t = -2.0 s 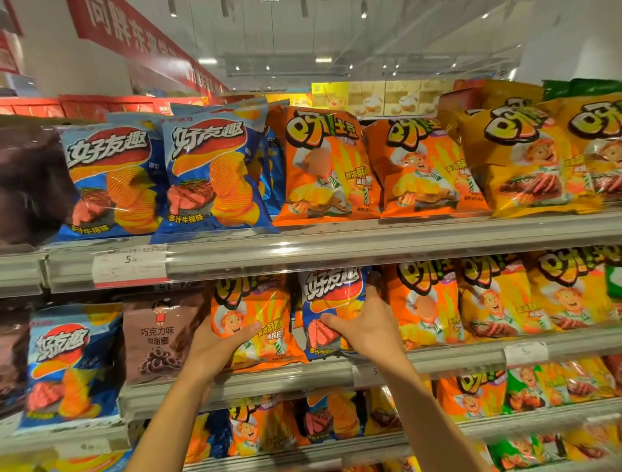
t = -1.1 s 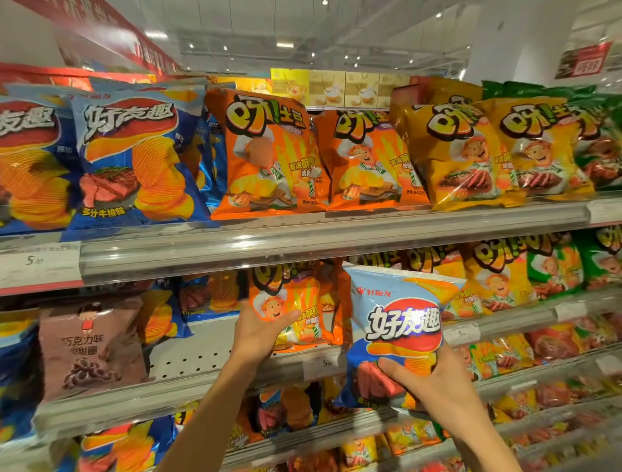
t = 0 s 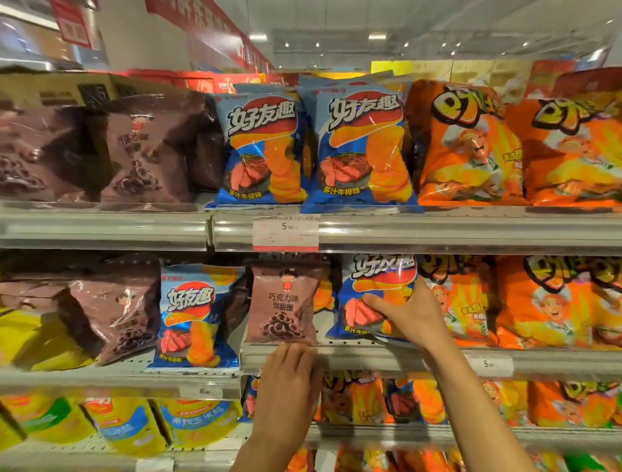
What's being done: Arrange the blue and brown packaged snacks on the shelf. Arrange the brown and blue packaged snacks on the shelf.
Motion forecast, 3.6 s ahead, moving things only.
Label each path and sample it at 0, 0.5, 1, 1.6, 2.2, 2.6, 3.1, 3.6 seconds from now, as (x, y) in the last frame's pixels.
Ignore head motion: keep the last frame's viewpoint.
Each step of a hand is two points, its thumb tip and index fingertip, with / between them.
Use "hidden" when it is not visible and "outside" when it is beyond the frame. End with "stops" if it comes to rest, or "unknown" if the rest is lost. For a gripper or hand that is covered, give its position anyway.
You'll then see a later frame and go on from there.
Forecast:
blue chip bag: (377, 295) (362, 299) (354, 293) stops
blue chip bag: (194, 316) (194, 316) (194, 316) (208, 315) (213, 312) (209, 310) (288, 292) (297, 297)
brown chocolate ring snack bag: (283, 304) (283, 304) (283, 304) (282, 302) (287, 304) (290, 298) (382, 329) (379, 334)
left hand: (321, 372)/(320, 362) (321, 362)/(322, 354) (264, 353)/(264, 346) (196, 339)/(178, 315) (191, 332)/(185, 318) (178, 319)/(176, 320) (270, 293)/(262, 298) (289, 314)/(276, 299)
right hand: (364, 299)/(385, 280) (347, 308)/(368, 287) (367, 308)/(404, 281) (253, 312)/(297, 283) (262, 311)/(295, 293) (264, 301)/(298, 283) (349, 334)/(389, 319) (347, 343)/(386, 319)

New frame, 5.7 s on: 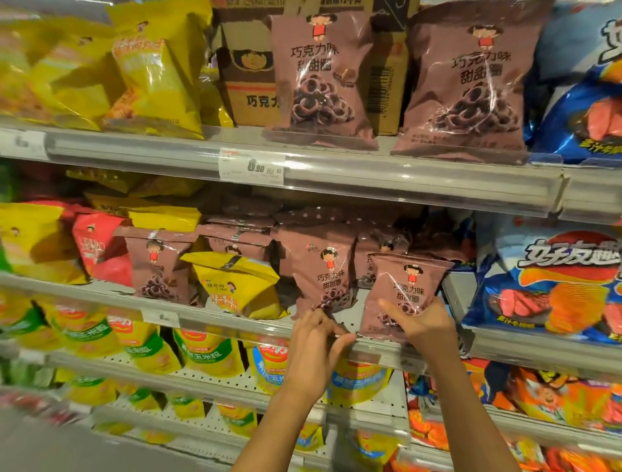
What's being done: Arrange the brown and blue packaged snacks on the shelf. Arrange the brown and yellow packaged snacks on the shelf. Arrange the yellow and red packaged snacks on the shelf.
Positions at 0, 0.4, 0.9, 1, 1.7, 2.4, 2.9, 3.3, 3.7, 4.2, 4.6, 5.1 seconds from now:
brown chocolate ring snack bag: (160, 265) (160, 265) (160, 265) (160, 265) (162, 262) (221, 271) (241, 283) (249, 278) stops
yellow snack bag: (236, 284) (236, 284) (236, 284) (236, 284) (235, 276) (299, 288) (282, 317) (181, 301) (139, 255) (165, 260) (152, 266) (158, 268)
left hand: (355, 331)/(346, 335) (336, 323)/(338, 323) (141, 276)/(146, 279) (132, 272)/(129, 272) (164, 281)/(151, 252) (217, 287)/(208, 260) (234, 297)/(230, 273) (163, 288)/(166, 278) (95, 285)/(96, 289) (101, 290)/(99, 293) (102, 292)/(101, 292) (5, 266)/outside
right hand: (380, 301)/(405, 305) (385, 306)/(405, 306) (236, 309)/(255, 295) (226, 310)/(262, 293) (211, 282)/(237, 267) (269, 294)/(311, 278) (250, 325)/(302, 304) (147, 310)/(205, 288) (129, 267)/(146, 244) (140, 268)/(179, 253) (129, 273)/(177, 267) (109, 291)/(127, 286)

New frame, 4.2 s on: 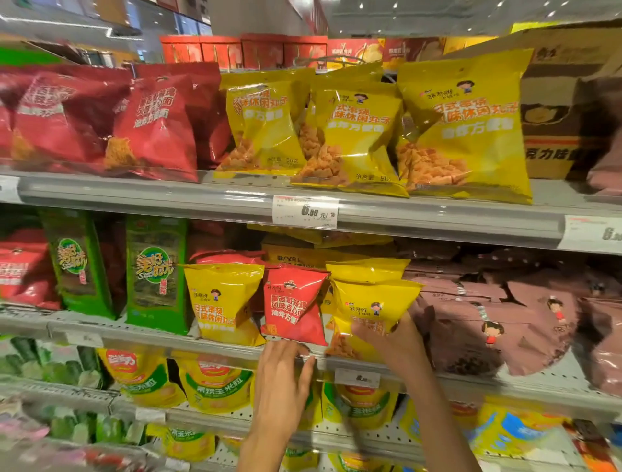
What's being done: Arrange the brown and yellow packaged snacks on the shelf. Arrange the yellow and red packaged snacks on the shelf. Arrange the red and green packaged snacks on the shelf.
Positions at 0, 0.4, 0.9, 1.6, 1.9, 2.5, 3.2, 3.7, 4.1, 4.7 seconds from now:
yellow snack bag: (371, 316) (372, 326) (403, 331) stops
yellow snack bag: (224, 303) (224, 303) (224, 303) (223, 300) (231, 300) (201, 293) (303, 294) (301, 293) (319, 307) (319, 307)
red noodle snack bag: (294, 305) (294, 305) (294, 305) (300, 300) (292, 299) (284, 316) (346, 384) (316, 368) (254, 319) (246, 302)
left hand: (312, 355)/(309, 358) (310, 357)/(307, 356) (226, 336)/(221, 335) (231, 332)/(213, 297) (236, 328)/(220, 298) (211, 321)/(189, 295) (312, 323)/(290, 300) (292, 325)/(280, 321) (212, 329)/(212, 330) (169, 335)/(171, 337)
right hand: (350, 327)/(370, 305) (355, 336)/(383, 323) (323, 355)/(346, 350) (263, 314)/(310, 294) (252, 307)/(303, 291) (246, 319)/(293, 306) (304, 394)/(334, 367) (276, 378)/(303, 358) (215, 334)/(251, 306) (208, 316)/(237, 299)

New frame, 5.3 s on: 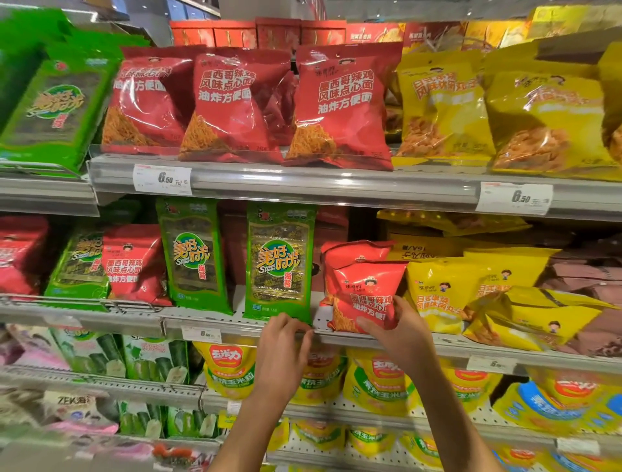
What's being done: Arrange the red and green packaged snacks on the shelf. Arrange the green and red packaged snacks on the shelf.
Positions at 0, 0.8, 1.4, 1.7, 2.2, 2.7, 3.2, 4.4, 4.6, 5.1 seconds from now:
green seaweed pack: (279, 263) (274, 264) (266, 263) (253, 282) (202, 318) (93, 303) (135, 254) (126, 257) stops
red noodle snack bag: (134, 265) (134, 265) (134, 265) (132, 261) (133, 256) (39, 266) outside (70, 289) (133, 279) (283, 268)
left hand: (310, 330)/(309, 330) (211, 313)/(210, 313) (106, 292)/(101, 285) (138, 285)/(119, 261) (139, 267)/(124, 250) (50, 280)/(44, 274) outside (74, 311)/(67, 298) (135, 303)/(128, 288) (292, 288)/(269, 265)
right hand: (355, 321)/(375, 303) (270, 288)/(310, 271) (270, 282)/(285, 270) (253, 307)/(274, 297) (208, 350)/(223, 338) (106, 321)/(124, 319) (130, 247)/(176, 247) (118, 303)/(151, 280) (197, 313)/(187, 319) (304, 326)/(295, 338)

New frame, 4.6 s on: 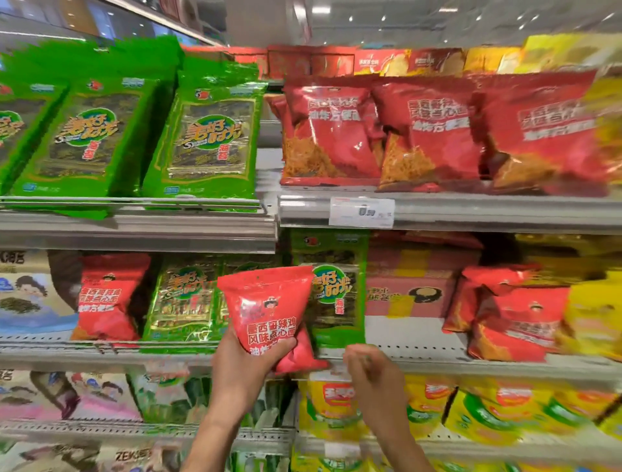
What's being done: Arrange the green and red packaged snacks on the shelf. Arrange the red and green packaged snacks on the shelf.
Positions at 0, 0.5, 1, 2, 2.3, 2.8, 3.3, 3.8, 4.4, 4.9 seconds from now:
red noodle snack bag: (270, 318) (409, 296) (411, 304) (418, 305) stops
green seaweed pack: (332, 286) (332, 286) (332, 286) (326, 291) (290, 314) (231, 331) (191, 341) (194, 324) (124, 287) (111, 288)
red noodle snack bag: (109, 298) (109, 298) (109, 298) (109, 298) (109, 298) (114, 295) (126, 295) (116, 291) (14, 361) (19, 378)
left hand: (299, 347)/(272, 329) (439, 318)/(400, 294) (442, 326)/(401, 308) (243, 369)/(240, 358) (190, 371)/(183, 363) (105, 307)/(81, 301) (117, 316)/(121, 306) (101, 301)/(101, 287) outside outside
right hand: (349, 352)/(342, 360) (447, 358)/(440, 372) (449, 354)/(435, 374) (324, 297)/(332, 290) (288, 321)/(296, 314) (228, 340)/(240, 344) (182, 353)/(196, 356) (171, 322)/(230, 318) (108, 278)/(163, 273) (104, 294)/(127, 308)

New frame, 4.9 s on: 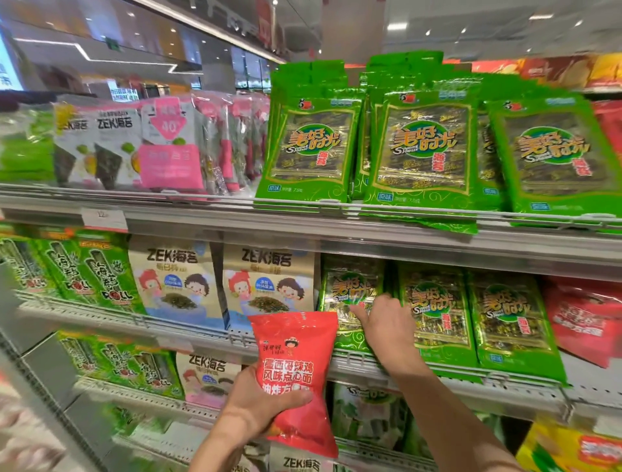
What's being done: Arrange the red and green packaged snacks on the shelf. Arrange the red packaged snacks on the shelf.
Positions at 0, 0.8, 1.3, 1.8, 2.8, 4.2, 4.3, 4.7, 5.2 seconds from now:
red noodle snack bag: (296, 380) (488, 351) outside (618, 344) hidden hidden hidden hidden hidden
left hand: (310, 405)/(291, 383) (537, 391)/(489, 359) outside/(608, 329) outside/(590, 344) unknown
right hand: (350, 303)/(377, 320) (578, 393)/(590, 420) outside outside unknown

